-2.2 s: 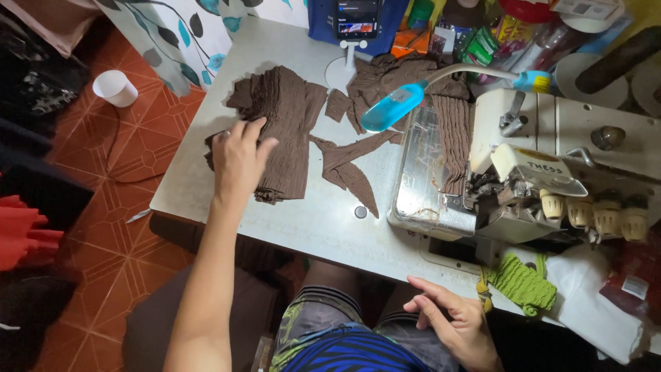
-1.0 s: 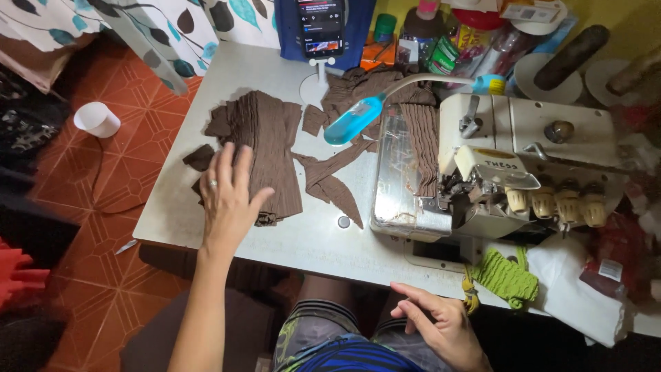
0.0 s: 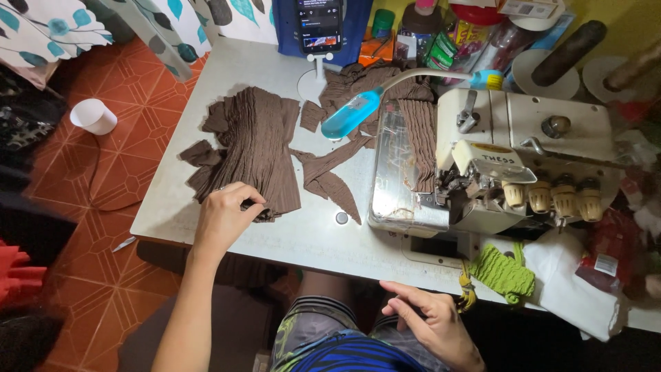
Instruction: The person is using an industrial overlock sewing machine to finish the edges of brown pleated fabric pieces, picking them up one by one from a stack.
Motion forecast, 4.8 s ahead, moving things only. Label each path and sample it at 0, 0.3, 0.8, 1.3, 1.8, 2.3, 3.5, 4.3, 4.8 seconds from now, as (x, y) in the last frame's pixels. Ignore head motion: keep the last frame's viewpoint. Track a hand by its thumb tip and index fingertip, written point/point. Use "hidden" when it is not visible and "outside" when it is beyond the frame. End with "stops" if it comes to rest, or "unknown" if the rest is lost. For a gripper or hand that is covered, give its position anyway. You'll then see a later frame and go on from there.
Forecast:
brown pleated fabric strip: hidden (254, 176) (326, 237) (423, 232) (441, 228) (445, 229) (423, 188) (422, 141) (422, 141)
left hand: (258, 205)/(257, 206) (250, 184)/(246, 184) (338, 281)/(350, 284) (408, 340)/(416, 328) (427, 277)/(427, 221) (431, 252)/(433, 208) (427, 158)/(418, 109) (346, 137)/(343, 129) (259, 212)/(275, 203)
right hand: (393, 305)/(382, 283) (394, 303)/(382, 284) (333, 213)/(311, 207) (418, 212)/(423, 196) (422, 254)/(457, 223) (422, 276)/(449, 242) (421, 254)/(428, 232) (432, 253)/(434, 228) (423, 279)/(414, 261)

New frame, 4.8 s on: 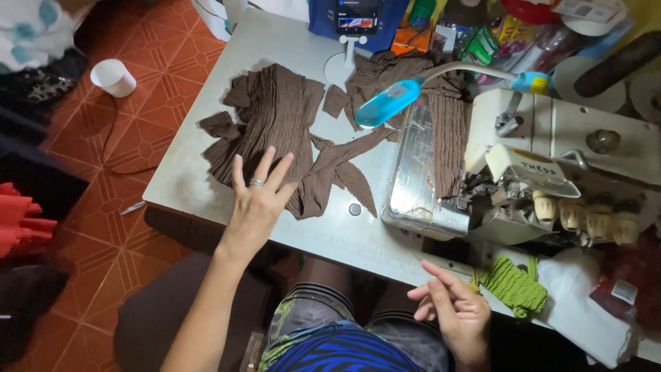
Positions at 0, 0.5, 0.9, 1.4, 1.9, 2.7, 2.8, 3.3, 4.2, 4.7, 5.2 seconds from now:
brown pleated fabric strip: (310, 191) (340, 212) (416, 211) (445, 236) (438, 243) (438, 265) (448, 278) (443, 288) (458, 228) (461, 235) (448, 237)
left hand: (272, 195)/(289, 188) (357, 256)/(358, 263) (407, 312)/(395, 312) (442, 283)/(451, 235) (440, 265)/(446, 220) (412, 224)/(452, 205) (410, 227)/(451, 207) (406, 250)/(446, 236) (441, 286)/(460, 258) (450, 251)/(460, 212) (454, 239)/(454, 199)
right hand: (432, 284)/(425, 264) (367, 227)/(345, 233) (420, 190)/(386, 194) (435, 250)/(433, 229) (411, 279)/(412, 272) (435, 313)/(442, 285) (443, 343)/(435, 325) (466, 321)/(456, 316) (457, 246)/(486, 218) (437, 261)/(476, 231) (424, 276)/(437, 253)

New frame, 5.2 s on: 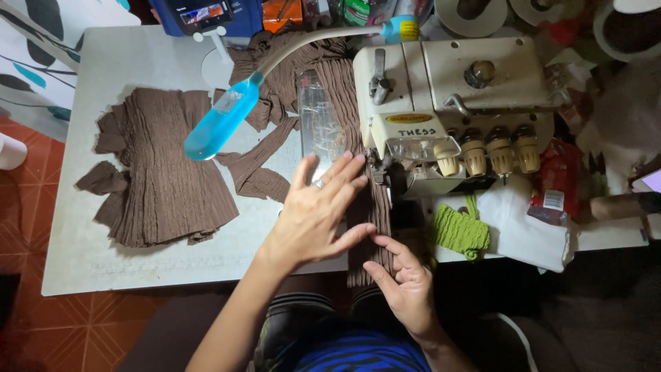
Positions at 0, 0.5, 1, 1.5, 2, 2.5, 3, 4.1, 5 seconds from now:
brown pleated fabric strip: (372, 222) (364, 207) (351, 150) (335, 120) stops
brown pleated fabric strip: hidden hidden hidden hidden hidden hidden hidden (354, 203) (372, 221)
left hand: (373, 226)/(363, 182) (364, 166)/(344, 123) (354, 98)/(332, 70) (299, 65)/(291, 70) (201, 237)/(194, 214) (200, 234)/(193, 239) (185, 219)/(186, 222) (367, 291)/(368, 245) (376, 235)/(375, 198)
right hand: (367, 265)/(373, 236) (366, 260)/(375, 226) (372, 222)/(370, 196) (365, 231)/(370, 193) (357, 285)/(348, 267) (322, 320)/(309, 304) (329, 315)/(315, 303) (356, 221)/(344, 212) (371, 276)/(383, 240)

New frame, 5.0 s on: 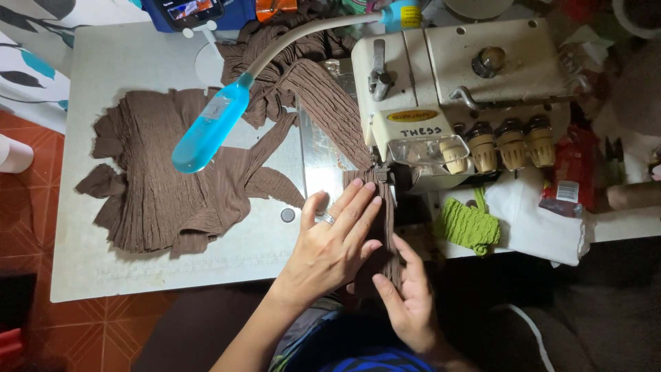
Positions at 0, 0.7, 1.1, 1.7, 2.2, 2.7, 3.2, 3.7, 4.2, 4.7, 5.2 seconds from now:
brown pleated fabric strip: (376, 222) (368, 209) (353, 146) (343, 112) (338, 114) stops
brown pleated fabric strip: (219, 196) (219, 196) (219, 196) (219, 196) (219, 196) (254, 232) (341, 229) (367, 213) (378, 216) (378, 226) (367, 211)
left hand: (379, 239)/(378, 201) (362, 172)/(351, 119) (350, 114)/(344, 68) (289, 81)/(274, 53) (181, 239)/(178, 227) (273, 279)/(285, 282) (372, 334)/(371, 304) (372, 253)/(370, 216) (378, 248)/(378, 208) (374, 238)/(374, 200) (372, 199)/(357, 146)
right hand: (376, 279)/(387, 241) (371, 269)/(378, 237) (368, 225)/(366, 195) (349, 237)/(358, 182) (347, 286)/(331, 264) (270, 242)/(245, 228) (343, 206)/(348, 150) (375, 259)/(398, 214) (370, 267)/(384, 233) (371, 278)/(392, 237) (374, 274)/(383, 240)

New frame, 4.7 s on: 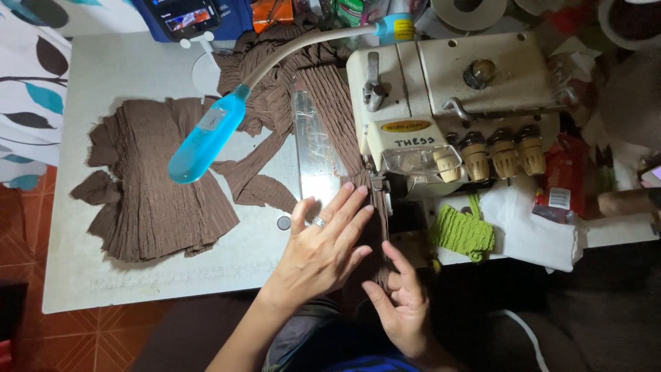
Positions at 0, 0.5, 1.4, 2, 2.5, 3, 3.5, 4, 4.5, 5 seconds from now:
brown pleated fabric strip: (374, 232) (363, 217) (342, 128) (336, 115) stops
brown pleated fabric strip: hidden hidden hidden hidden hidden (156, 174) (262, 282) (369, 244) (371, 234) (369, 220)
left hand: (370, 244)/(370, 207) (368, 206)/(353, 153) (322, 80)/(301, 69) (193, 247)/(191, 233) (211, 246)/(191, 211) (202, 213)/(200, 210) (320, 328)/(328, 325) (369, 189)/(357, 193) (367, 176)/(360, 170) (371, 226)/(361, 181)
right hand: (367, 284)/(388, 243) (370, 280)/(379, 246) (367, 223)/(367, 189) (357, 289)/(345, 271) (325, 322)/(310, 308) (332, 322)/(317, 308) (325, 345)/(325, 307) (369, 283)/(364, 277) (372, 288)/(393, 240) (374, 285)/(382, 247)

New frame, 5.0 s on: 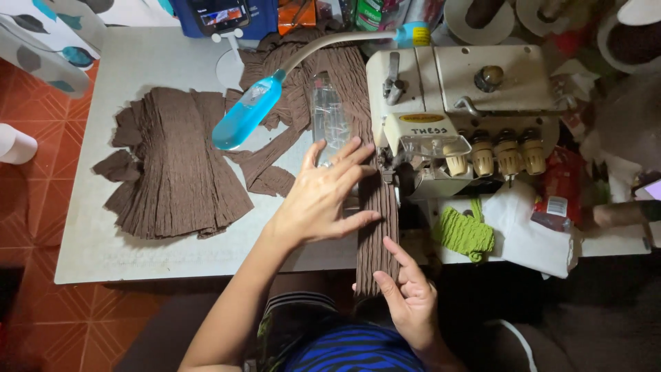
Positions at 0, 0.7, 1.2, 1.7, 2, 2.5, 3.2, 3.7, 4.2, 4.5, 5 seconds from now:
brown pleated fabric strip: (377, 212) (362, 141) (360, 120) stops
brown pleated fabric strip: hidden hidden hidden hidden hidden hidden (179, 167) (271, 221) (285, 207) (244, 171) (307, 242)
left hand: (380, 216)/(372, 174) (363, 128)/(350, 89) (294, 118)/(289, 96) (207, 222)/(208, 215) (220, 231)/(216, 208) (223, 207)/(208, 196) (197, 211)/(192, 214) (322, 279)/(309, 284) (325, 278)/(322, 275) (223, 219)/(219, 224) (321, 292)/(322, 304)
right hand: (378, 274)/(388, 239) (380, 219)/(379, 192) (377, 234)/(379, 197) (364, 272)/(354, 255) (368, 280)/(359, 264) (369, 281)/(359, 265) (359, 282)/(348, 268) (309, 241)/(288, 237) (287, 205)/(274, 181) (244, 191)/(260, 140) (294, 223)/(273, 217)

